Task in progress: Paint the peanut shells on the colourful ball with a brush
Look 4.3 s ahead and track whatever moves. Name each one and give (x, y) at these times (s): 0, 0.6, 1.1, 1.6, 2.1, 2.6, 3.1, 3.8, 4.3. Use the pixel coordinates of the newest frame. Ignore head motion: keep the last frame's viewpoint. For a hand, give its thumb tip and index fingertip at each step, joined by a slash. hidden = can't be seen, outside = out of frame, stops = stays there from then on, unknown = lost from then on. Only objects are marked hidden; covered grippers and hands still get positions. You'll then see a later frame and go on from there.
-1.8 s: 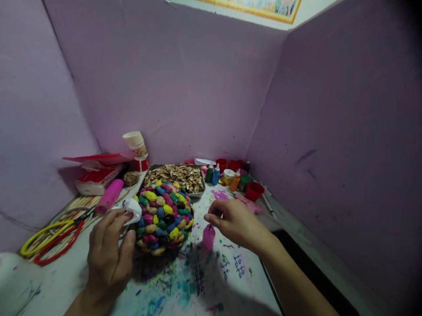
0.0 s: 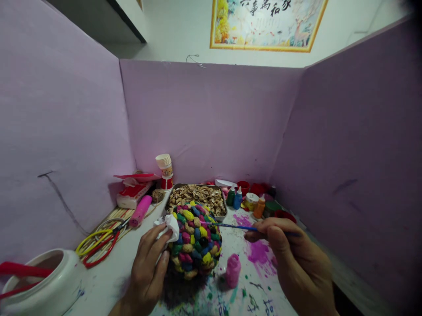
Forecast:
blue paintbrush: (251, 228) (236, 227) (234, 225) (242, 219) (239, 217) (241, 222) (239, 225) (236, 230) (237, 228)
right hand: (269, 228)/(257, 233) (248, 228)/(241, 235) (249, 225)/(242, 233) (248, 211)/(248, 218) (251, 211)/(246, 218) (250, 217)/(245, 227) (248, 223)/(242, 230) (245, 230)/(240, 236) (247, 226)/(241, 235)

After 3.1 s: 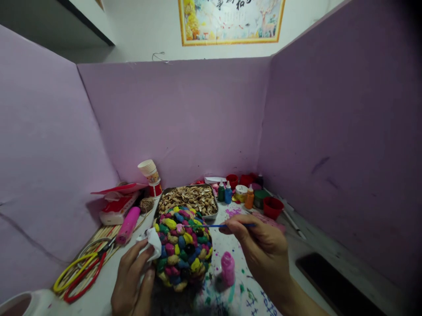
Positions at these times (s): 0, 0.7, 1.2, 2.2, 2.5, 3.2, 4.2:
blue paintbrush: (222, 226) (217, 232) (219, 230) (232, 247) (230, 260) (237, 224) (217, 231)
right hand: (230, 222)/(225, 231) (227, 230)/(222, 238) (228, 226)/(224, 236) (225, 231)/(242, 249) (220, 250)/(234, 263) (245, 218)/(242, 226) (224, 232)/(219, 234)

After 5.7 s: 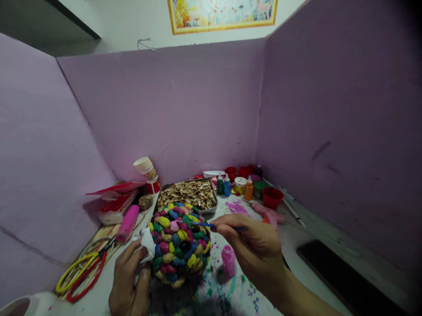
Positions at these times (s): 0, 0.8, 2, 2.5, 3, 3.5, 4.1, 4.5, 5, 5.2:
blue paintbrush: (211, 226) (217, 225) (211, 233) (213, 230) (217, 230) (217, 230) (215, 236) (230, 227) (243, 224) (237, 231)
crumpled white tissue: (148, 242) (148, 243) (149, 242) (149, 242) (148, 242) (150, 242) (151, 241) (150, 241) (152, 251) (151, 250)
left hand: (144, 265)/(145, 251) (144, 266)/(146, 251) (146, 266)/(148, 250) (145, 267)/(147, 249) (146, 266)/(147, 251) (145, 267)/(148, 249) (146, 269)/(151, 249) (145, 270)/(149, 250) (148, 275)/(150, 256) (148, 275)/(149, 254)
right hand: (219, 227)/(214, 229) (225, 220)/(220, 230) (219, 235)/(215, 240) (223, 231)/(218, 237) (226, 228)/(221, 236) (228, 230)/(221, 236) (228, 236)/(221, 242) (242, 223)/(236, 230) (242, 205)/(247, 221) (235, 212)/(249, 234)

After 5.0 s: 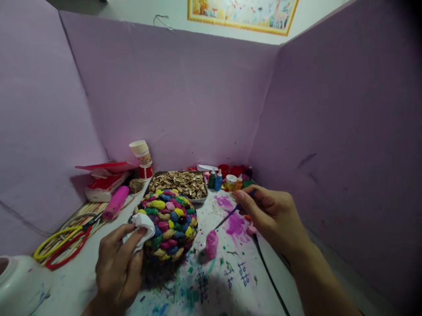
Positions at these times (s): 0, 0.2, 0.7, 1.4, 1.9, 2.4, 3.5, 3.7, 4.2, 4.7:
colourful peanut shell ball: (167, 226) (166, 225) (167, 226) (168, 225) (167, 226) (168, 225) (154, 219) stops
blue paintbrush: (234, 210) (228, 214) (213, 235) (234, 209) (216, 218) (213, 219) (226, 201) (214, 211) (201, 220) (211, 210)
crumpled white tissue: (144, 226) (143, 226) (145, 226) (147, 224) (148, 224) (148, 224) (119, 211) stops
left hand: (137, 248)/(143, 229) (137, 248)/(143, 227) (137, 249)/(144, 229) (135, 250)/(145, 228) (137, 250)/(147, 228) (137, 249)/(148, 226) (122, 229)/(118, 211) (115, 226)/(115, 211) stops
right hand: (236, 193)/(238, 208) (229, 198)/(238, 219) (208, 226)/(217, 241) (247, 194)/(242, 206) (223, 211)/(220, 219) (218, 211)/(216, 222) (237, 191)/(233, 201) (221, 203)/(216, 212) (207, 212)/(201, 221) (222, 198)/(217, 207)

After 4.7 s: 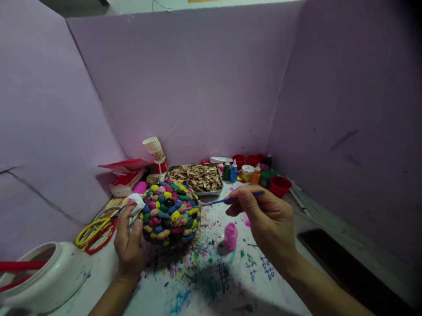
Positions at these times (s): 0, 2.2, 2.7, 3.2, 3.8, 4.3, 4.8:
colourful peanut shell ball: (170, 213) hidden (171, 217) (173, 218) (177, 219) stops
blue paintbrush: (227, 200) (263, 200) (233, 217) (251, 205) (239, 195) (226, 203) (224, 204)
crumpled white tissue: (136, 204) hidden (139, 202) (141, 202) (144, 202) stops
right hand: (239, 188)/(234, 198) (288, 173)/(276, 199) (226, 198)/(234, 218) (266, 175)/(263, 200) (286, 175)/(260, 195) (263, 189)/(242, 209) (259, 185)/(242, 206)

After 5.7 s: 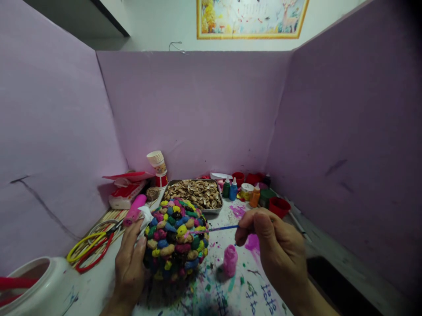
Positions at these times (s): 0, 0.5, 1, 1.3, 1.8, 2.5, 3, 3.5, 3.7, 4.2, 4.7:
blue paintbrush: (226, 227) (225, 225) (223, 228) (224, 232) (225, 228) (241, 223) (250, 231) (234, 250) (242, 242) (245, 214) (235, 222)
right hand: (258, 214)/(242, 236) (260, 212)/(244, 232) (255, 214)/(239, 232) (256, 219)/(240, 240) (257, 219)/(241, 239) (282, 211)/(261, 233) (250, 204)/(255, 230) (227, 237)/(243, 262) (242, 223)/(254, 247) (284, 202)/(265, 214) (265, 208)/(250, 225)

